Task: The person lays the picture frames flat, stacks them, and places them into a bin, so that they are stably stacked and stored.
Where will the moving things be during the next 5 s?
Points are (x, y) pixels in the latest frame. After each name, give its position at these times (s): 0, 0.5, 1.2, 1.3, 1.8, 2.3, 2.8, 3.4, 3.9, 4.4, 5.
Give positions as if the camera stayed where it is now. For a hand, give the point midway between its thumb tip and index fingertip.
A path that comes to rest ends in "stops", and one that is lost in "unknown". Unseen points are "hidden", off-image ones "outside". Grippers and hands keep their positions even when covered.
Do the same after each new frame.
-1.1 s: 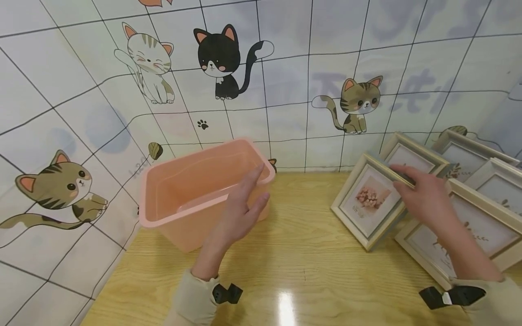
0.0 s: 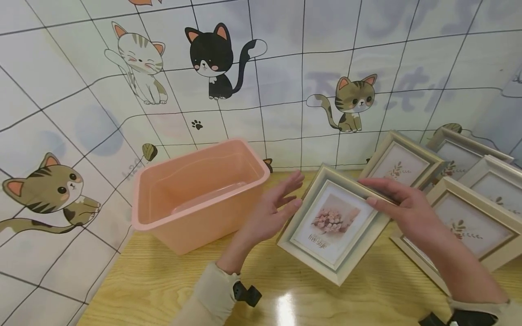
gold picture frame with pink bouquet photo: (333, 223) (322, 228) (328, 223) (328, 223) (330, 228) (322, 230) (315, 241) (317, 250) stops
left hand: (305, 186) (311, 186) (310, 194) (308, 198) (299, 216) (291, 213) (292, 214) (298, 220) stops
right hand: (368, 189) (357, 194) (364, 191) (364, 192) (368, 198) (363, 212) (360, 237) (359, 252) (358, 256) stops

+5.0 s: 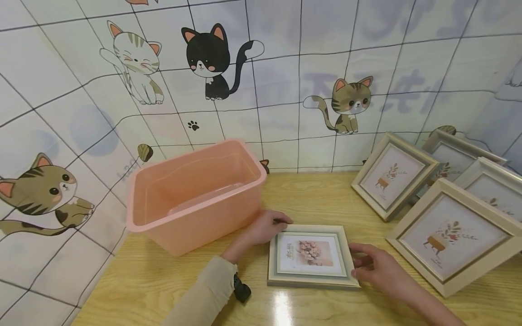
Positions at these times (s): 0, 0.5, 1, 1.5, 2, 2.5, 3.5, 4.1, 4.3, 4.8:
cream wooden picture frame with plant print: (449, 235) (449, 235) (449, 235) (449, 235) (448, 236) (445, 239) (381, 226) (344, 243) (334, 248) (323, 248)
left hand: (293, 225) (293, 225) (291, 225) (291, 225) (291, 225) (291, 223) (316, 207) (323, 198) (324, 197) (323, 202)
right hand: (354, 259) (371, 240) (469, 191) (489, 191) (476, 198) (477, 201) (427, 192) (381, 202) (368, 205) (357, 208)

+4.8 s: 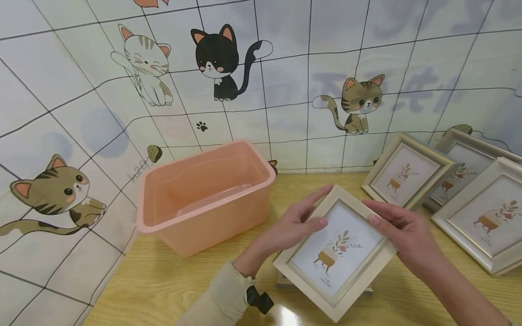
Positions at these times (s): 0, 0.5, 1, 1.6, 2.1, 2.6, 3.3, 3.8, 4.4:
cream wooden picture frame with plant print: (334, 251) (344, 249) (351, 244) (353, 237) (343, 236) (327, 246) (323, 251) stops
left hand: (334, 203) (335, 210) (334, 216) (320, 220) (309, 214) (300, 215) (296, 222) stops
right hand: (369, 209) (380, 210) (390, 209) (394, 210) (387, 220) (372, 243) (366, 251) stops

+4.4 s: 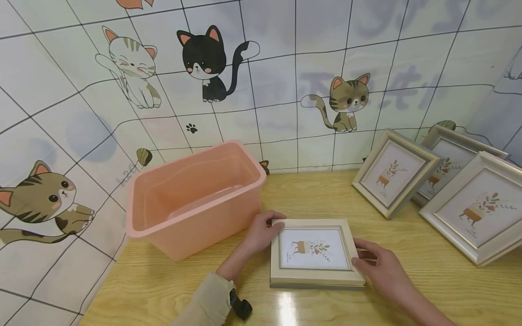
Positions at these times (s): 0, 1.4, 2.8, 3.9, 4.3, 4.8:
cream wooden picture frame with plant print: (315, 250) (279, 265) stops
gold and gray-blue picture frame with plant print: (391, 173) (391, 173) (391, 175) (347, 206) (334, 224) (328, 230)
left hand: (289, 222) (289, 221) (289, 220) (305, 190) (310, 185) (310, 182)
right hand: (356, 251) (429, 139) (419, 144) (381, 171) (368, 183) (361, 189)

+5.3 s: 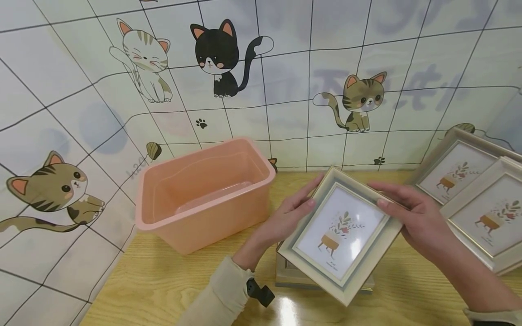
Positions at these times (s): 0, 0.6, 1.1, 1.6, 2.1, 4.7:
gold and gray-blue picture frame with plant print: (339, 235) (341, 229) (346, 223) (333, 233) (325, 245) (291, 260)
left hand: (322, 187) (318, 198) (306, 205) (299, 204) (298, 210) (297, 215)
right hand: (378, 191) (381, 194) (388, 197) (380, 229) (372, 254) unknown

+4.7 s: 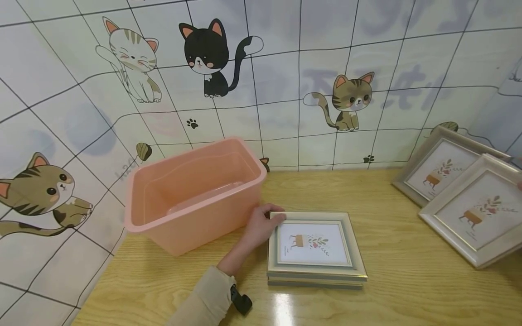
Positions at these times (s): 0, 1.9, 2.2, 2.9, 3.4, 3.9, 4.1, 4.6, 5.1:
white gold-trimmed picture frame with plant print: (483, 210) hidden (377, 225) (341, 236) (346, 234) (346, 226) (354, 217) (352, 216) (328, 230)
left hand: (288, 214) (316, 193) (332, 192) (329, 188) (331, 192) (327, 195) (323, 198) (310, 200) (294, 200)

